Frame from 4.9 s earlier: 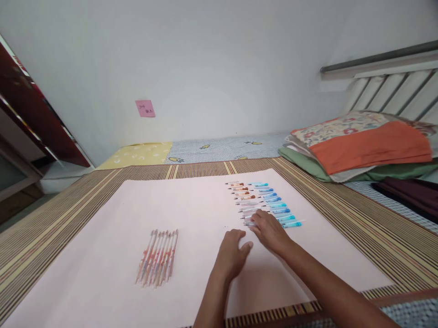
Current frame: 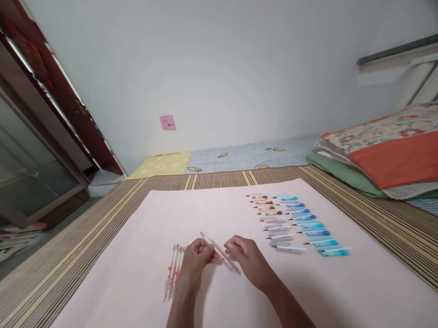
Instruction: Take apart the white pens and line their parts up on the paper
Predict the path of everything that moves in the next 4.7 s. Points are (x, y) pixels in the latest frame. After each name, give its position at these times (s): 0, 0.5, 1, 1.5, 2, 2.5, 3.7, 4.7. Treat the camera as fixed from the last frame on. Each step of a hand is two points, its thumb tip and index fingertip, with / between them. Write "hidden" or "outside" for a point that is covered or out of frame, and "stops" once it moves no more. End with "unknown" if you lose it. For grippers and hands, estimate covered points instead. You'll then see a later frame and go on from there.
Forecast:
white pen with pink pattern: (220, 252) (225, 243) (234, 238) (235, 239) (234, 238) (233, 239) (236, 232) (241, 234)
left hand: (215, 243)/(211, 250) (217, 242)/(214, 238) (226, 244)/(224, 238) (211, 235)/(222, 247) (222, 239)/(223, 240) (225, 242)/(222, 242) (215, 238)/(214, 246) (211, 238)/(211, 238)
right hand: (229, 244)/(229, 255) (231, 243)/(231, 244) (230, 236)/(230, 242) (228, 237)/(227, 240) (230, 236)/(230, 239) (229, 237)/(229, 238) (238, 229)/(235, 232) (245, 229)/(247, 230)

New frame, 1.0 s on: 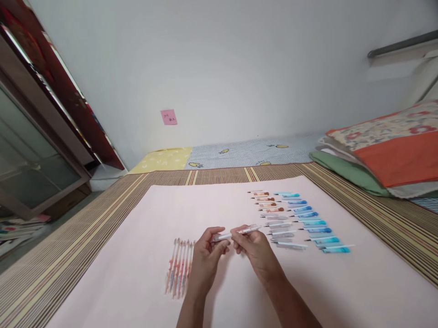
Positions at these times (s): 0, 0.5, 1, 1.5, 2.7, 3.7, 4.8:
white pen with pink pattern: (235, 233) (236, 234) (236, 233) (234, 234) (237, 228) (242, 229) (246, 228)
left hand: (227, 239)/(225, 233) (213, 230)/(223, 242) (223, 234)/(224, 235) (226, 237)/(223, 237) (216, 233)/(215, 241) (212, 233)/(212, 233) (210, 231)/(209, 229)
right hand: (231, 231)/(231, 237) (230, 232)/(229, 235) (232, 231)/(231, 235) (231, 232)/(230, 233) (240, 225)/(236, 227) (246, 224)/(248, 226) (244, 222)/(238, 225)

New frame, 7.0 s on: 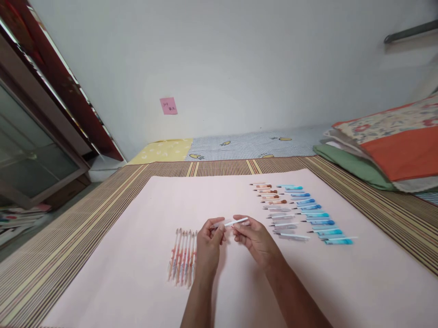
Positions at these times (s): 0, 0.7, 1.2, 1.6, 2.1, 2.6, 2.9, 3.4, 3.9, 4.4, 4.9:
white pen with pink pattern: (233, 223) (231, 224) (228, 226) (227, 233) (232, 202) (234, 185) stops
left hand: (225, 224)/(224, 221) (228, 223)/(226, 222) (224, 224)/(222, 222) (231, 229)/(230, 231) (214, 218)/(215, 218) (211, 218)/(215, 220) (211, 218)/(216, 221) (212, 219)/(216, 221) (203, 217)/(207, 218) (150, 227)/(148, 223) (152, 227)/(151, 224)
right hand: (234, 223)/(234, 218) (232, 222)/(232, 223) (236, 223)/(238, 210) (231, 237)/(220, 224) (229, 205)/(225, 200) (234, 187)/(232, 185) stops

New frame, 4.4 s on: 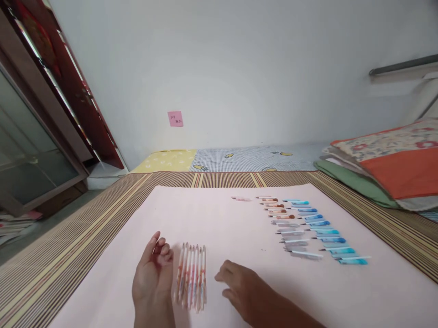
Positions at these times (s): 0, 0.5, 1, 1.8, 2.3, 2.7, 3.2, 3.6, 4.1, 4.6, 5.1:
white pen with orange pattern: (203, 276) (203, 277) (218, 261) (251, 236) (255, 236) (254, 235) (253, 234) (251, 235) (256, 233) (262, 231) (270, 227)
left hand: (158, 239)/(157, 234) (160, 239)/(159, 235) (173, 235)/(173, 232) (239, 242)/(237, 239) (235, 234)/(238, 239) (231, 232)/(238, 237) (237, 236)/(236, 235) (227, 229)/(233, 248) (228, 229)/(232, 248) (232, 231)/(231, 244) (224, 232)/(221, 232)
right hand: (228, 287)/(215, 284) (210, 313)/(199, 292) (234, 273)/(225, 272) (246, 234)/(242, 239) (247, 235)/(243, 235) (248, 233)/(244, 236) (249, 232)/(245, 234) (248, 234)/(244, 234) (252, 231)/(249, 228) (256, 227)/(253, 229) (267, 223)/(265, 223)

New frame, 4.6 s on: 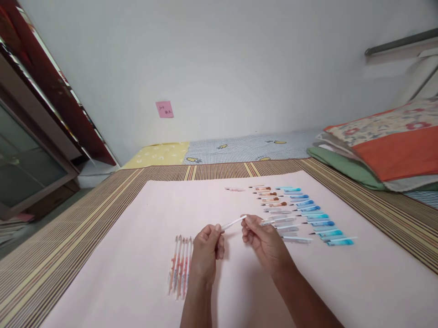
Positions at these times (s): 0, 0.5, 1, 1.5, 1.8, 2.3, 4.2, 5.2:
white pen with orange pattern: (252, 221) (259, 216) (243, 223) (236, 230) (230, 235) (236, 195) stops
left hand: (222, 223)/(222, 235) (215, 224)/(213, 224) (225, 225)/(224, 223) (227, 228)/(224, 227) (232, 231)/(228, 230) (218, 223)/(218, 226) (214, 222)/(216, 226) (158, 224)/(159, 223)
right hand: (246, 218)/(243, 219) (257, 212)/(256, 213) (242, 218)/(243, 223) (247, 219)/(241, 217) (235, 235)/(229, 237) (238, 196)/(237, 197) (247, 192)/(250, 189) (229, 204)/(227, 202)

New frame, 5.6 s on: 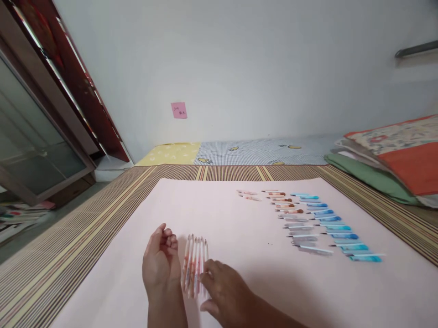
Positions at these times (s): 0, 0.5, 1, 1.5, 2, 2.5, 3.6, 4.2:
white pen with red pattern: (205, 267) (223, 259) (257, 231) (271, 228) (269, 227) stops
left hand: (166, 228)/(165, 226) (182, 224)/(182, 223) (235, 231)/(233, 229) (246, 231)/(244, 233) (243, 229)/(242, 236) (235, 224)/(239, 241) (241, 227)/(239, 231) (232, 224)/(228, 231)
right hand: (201, 311)/(200, 289) (244, 274)/(233, 271) (263, 229)/(260, 230) (254, 226)/(251, 236) (252, 225)/(250, 235) (251, 225)/(250, 234) (253, 225)/(249, 230) (255, 226)/(257, 226)

